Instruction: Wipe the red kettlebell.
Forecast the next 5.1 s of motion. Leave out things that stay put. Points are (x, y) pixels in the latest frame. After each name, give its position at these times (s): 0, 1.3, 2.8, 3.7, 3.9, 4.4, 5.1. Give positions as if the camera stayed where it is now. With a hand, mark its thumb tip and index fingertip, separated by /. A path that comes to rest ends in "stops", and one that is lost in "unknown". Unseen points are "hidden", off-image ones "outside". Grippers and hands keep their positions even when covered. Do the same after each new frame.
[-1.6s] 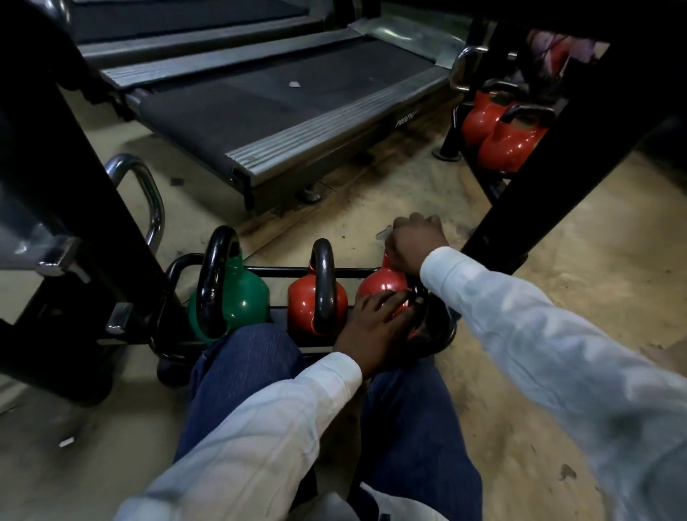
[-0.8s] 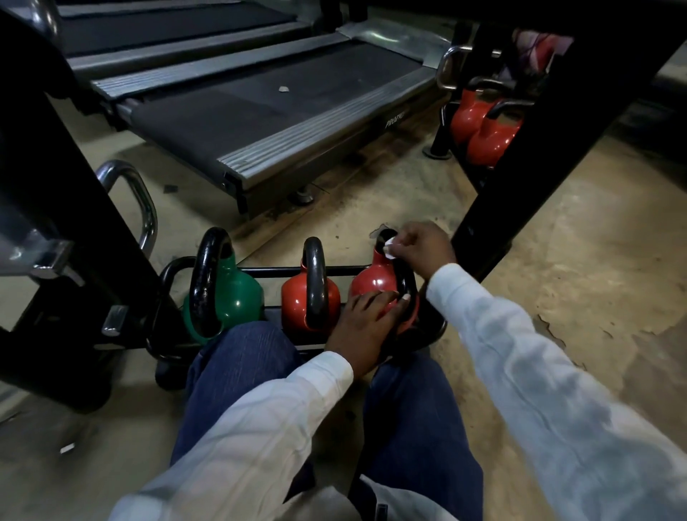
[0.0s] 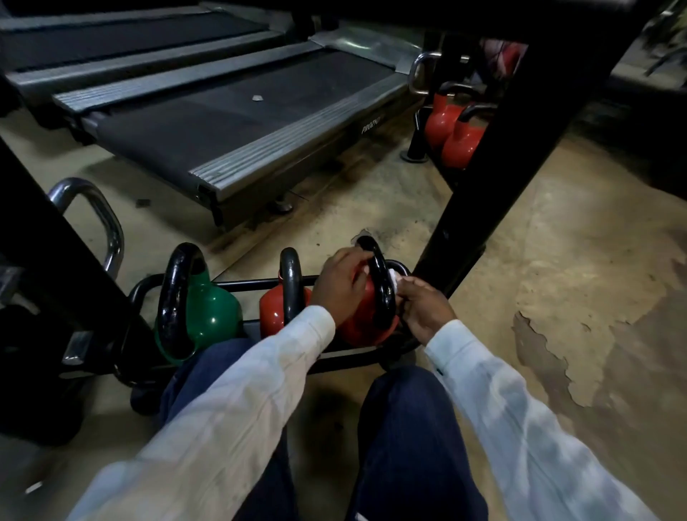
small white wipe: (395, 279) (378, 292) (389, 323) (384, 293) (387, 290) (395, 282) (403, 312)
left hand: (363, 273)/(372, 255) (377, 251)/(372, 237) (381, 267)/(373, 244) stops
right hand: (391, 282)/(390, 284) (371, 290)/(374, 288) (384, 326)/(391, 313) (387, 310)/(378, 296) (378, 340)/(373, 318) (393, 283)/(387, 277) (410, 317)/(401, 303)

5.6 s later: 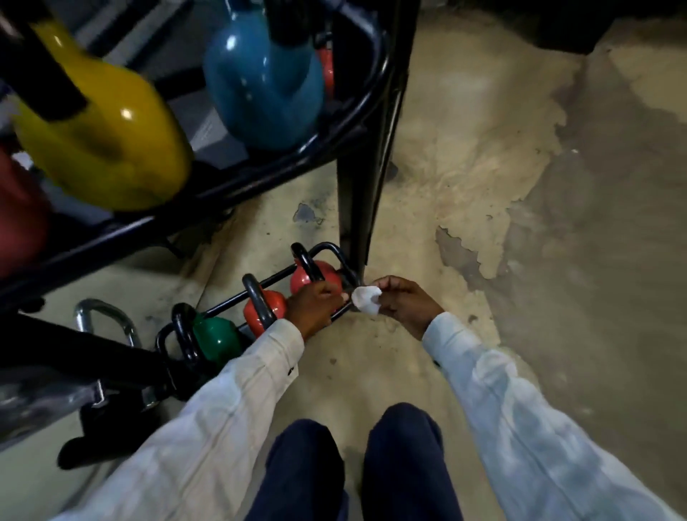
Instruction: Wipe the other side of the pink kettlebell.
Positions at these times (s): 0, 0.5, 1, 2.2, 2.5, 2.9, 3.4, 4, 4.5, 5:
small white wipe: (366, 300) (515, 274) outside outside outside outside outside outside outside outside
left hand: (348, 297)/(346, 296) (521, 273)/(506, 272) outside outside outside outside outside outside outside outside
right hand: (375, 303)/(373, 294) (519, 291)/(534, 268) outside outside outside outside outside outside outside outside

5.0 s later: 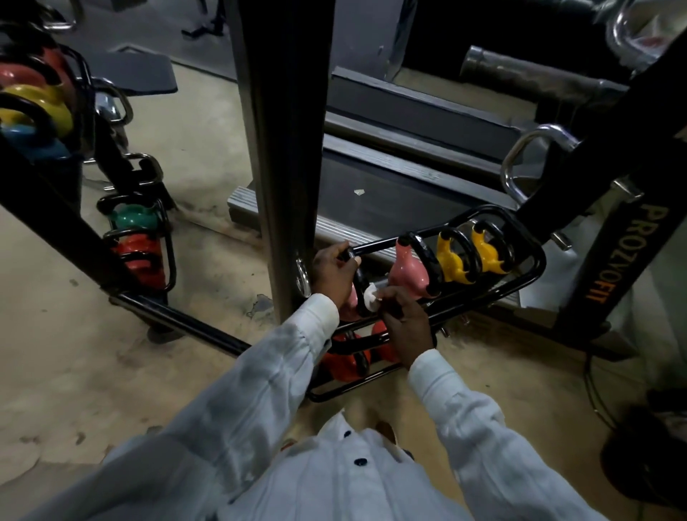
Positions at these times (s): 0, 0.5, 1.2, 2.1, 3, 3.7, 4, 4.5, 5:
small white wipe: (371, 298) (365, 299) (363, 288) (347, 258) (343, 250) (357, 245) (367, 258) (346, 259) (365, 251)
left hand: (359, 261)/(350, 246) (360, 255)/(352, 246) (344, 236)/(351, 242) (379, 299)/(372, 282) (374, 310)/(372, 280) (374, 312)/(372, 280) (375, 311)/(375, 279) (374, 305)/(374, 283) (375, 311)/(377, 282)
right hand: (375, 310)/(375, 299) (369, 311)/(362, 306) (371, 294)/(366, 289) (352, 249)/(338, 255) (342, 250)/(335, 250) (359, 256)/(354, 250) (369, 275)/(366, 266) (346, 258)/(334, 256) (367, 262)/(359, 257)

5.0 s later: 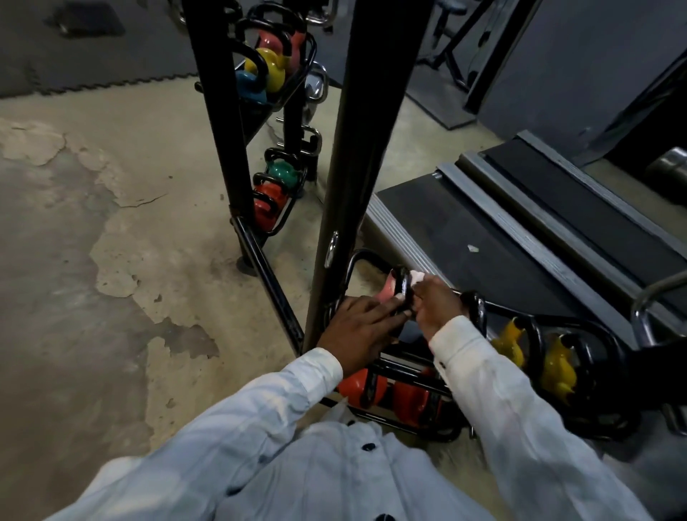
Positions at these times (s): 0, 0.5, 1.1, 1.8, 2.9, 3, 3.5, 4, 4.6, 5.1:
small white wipe: (415, 278) (412, 285) (405, 313) (410, 297) (388, 328) (393, 331) (409, 308) (400, 307) (430, 333) (479, 340)
left hand: (391, 336)/(407, 311) (402, 263)/(412, 251) (405, 268)/(409, 265) (406, 282)/(414, 271) (408, 283)/(413, 271) (408, 283)/(413, 271) (404, 282)/(409, 269) (401, 280)/(406, 267) (410, 281)/(416, 270) (487, 303)/(487, 290)
right hand: (412, 289)/(405, 278) (410, 291)/(406, 285) (404, 312)/(401, 315) (409, 297)/(404, 294) (388, 341)/(393, 340) (388, 342)/(393, 340) (411, 306)/(400, 311) (396, 316)/(399, 314) (422, 341)/(435, 333) (469, 353)/(472, 349)

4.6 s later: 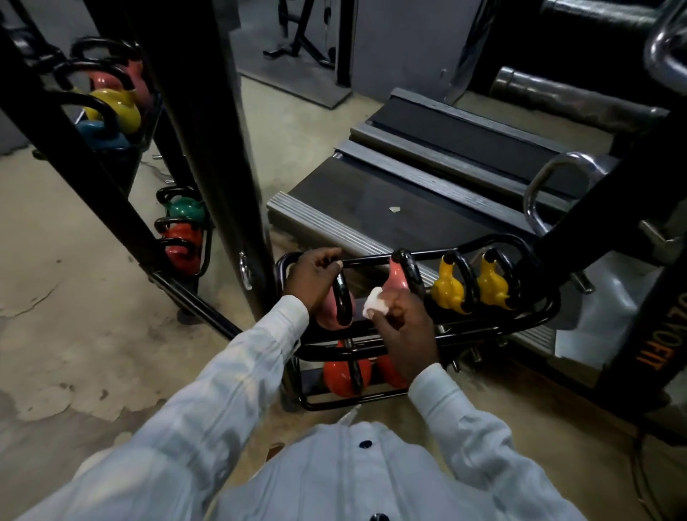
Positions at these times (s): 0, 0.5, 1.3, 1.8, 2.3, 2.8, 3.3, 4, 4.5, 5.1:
small white wipe: (375, 304) (418, 290) (423, 311) (419, 294) (427, 283) (412, 261) (397, 251) (416, 259) (417, 264) (418, 270)
left hand: (341, 265)/(343, 252) (412, 255)/(409, 244) (419, 263)/(412, 251) (402, 255)/(405, 251) (410, 271)/(404, 247) (421, 312)/(423, 293) (415, 313)/(425, 294) (423, 312)/(425, 292) (414, 322)/(426, 293) (419, 315)/(428, 286)
right hand: (371, 314)/(378, 302) (415, 305)/(416, 301) (421, 315)/(424, 304) (419, 300)/(412, 296) (424, 279)/(422, 277) (406, 264)/(401, 267) (390, 261)/(389, 263) (416, 262)/(412, 257) (387, 269)/(392, 263) (414, 273)/(403, 276)

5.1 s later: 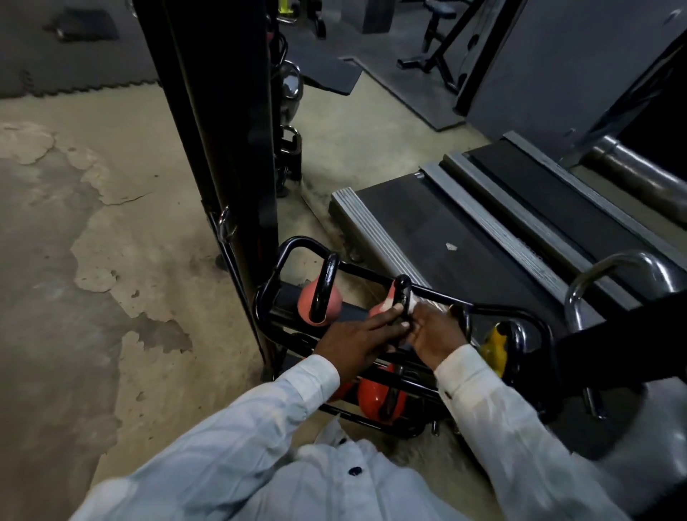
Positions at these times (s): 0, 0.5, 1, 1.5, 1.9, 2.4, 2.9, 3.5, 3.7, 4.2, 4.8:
small white wipe: (412, 305) (409, 305) (409, 303) (412, 304) (398, 305) (395, 330) (396, 321) (398, 311) (382, 339) (404, 336) (395, 328)
left hand: (387, 347)/(408, 323) (380, 348)/(406, 323) (384, 301)/(395, 285) (407, 290)/(412, 285) (410, 291)/(414, 285) (410, 300)/(416, 286) (406, 306)/(414, 287) stops
right hand: (406, 306)/(395, 304) (408, 303)/(409, 305) (404, 307)/(410, 304) (412, 300)/(406, 302) (397, 313)/(397, 307) (384, 335)/(397, 334) (403, 319)/(395, 316) (391, 319)/(389, 324) (379, 351)/(384, 343) (401, 340)/(397, 326) (387, 339)/(387, 329)

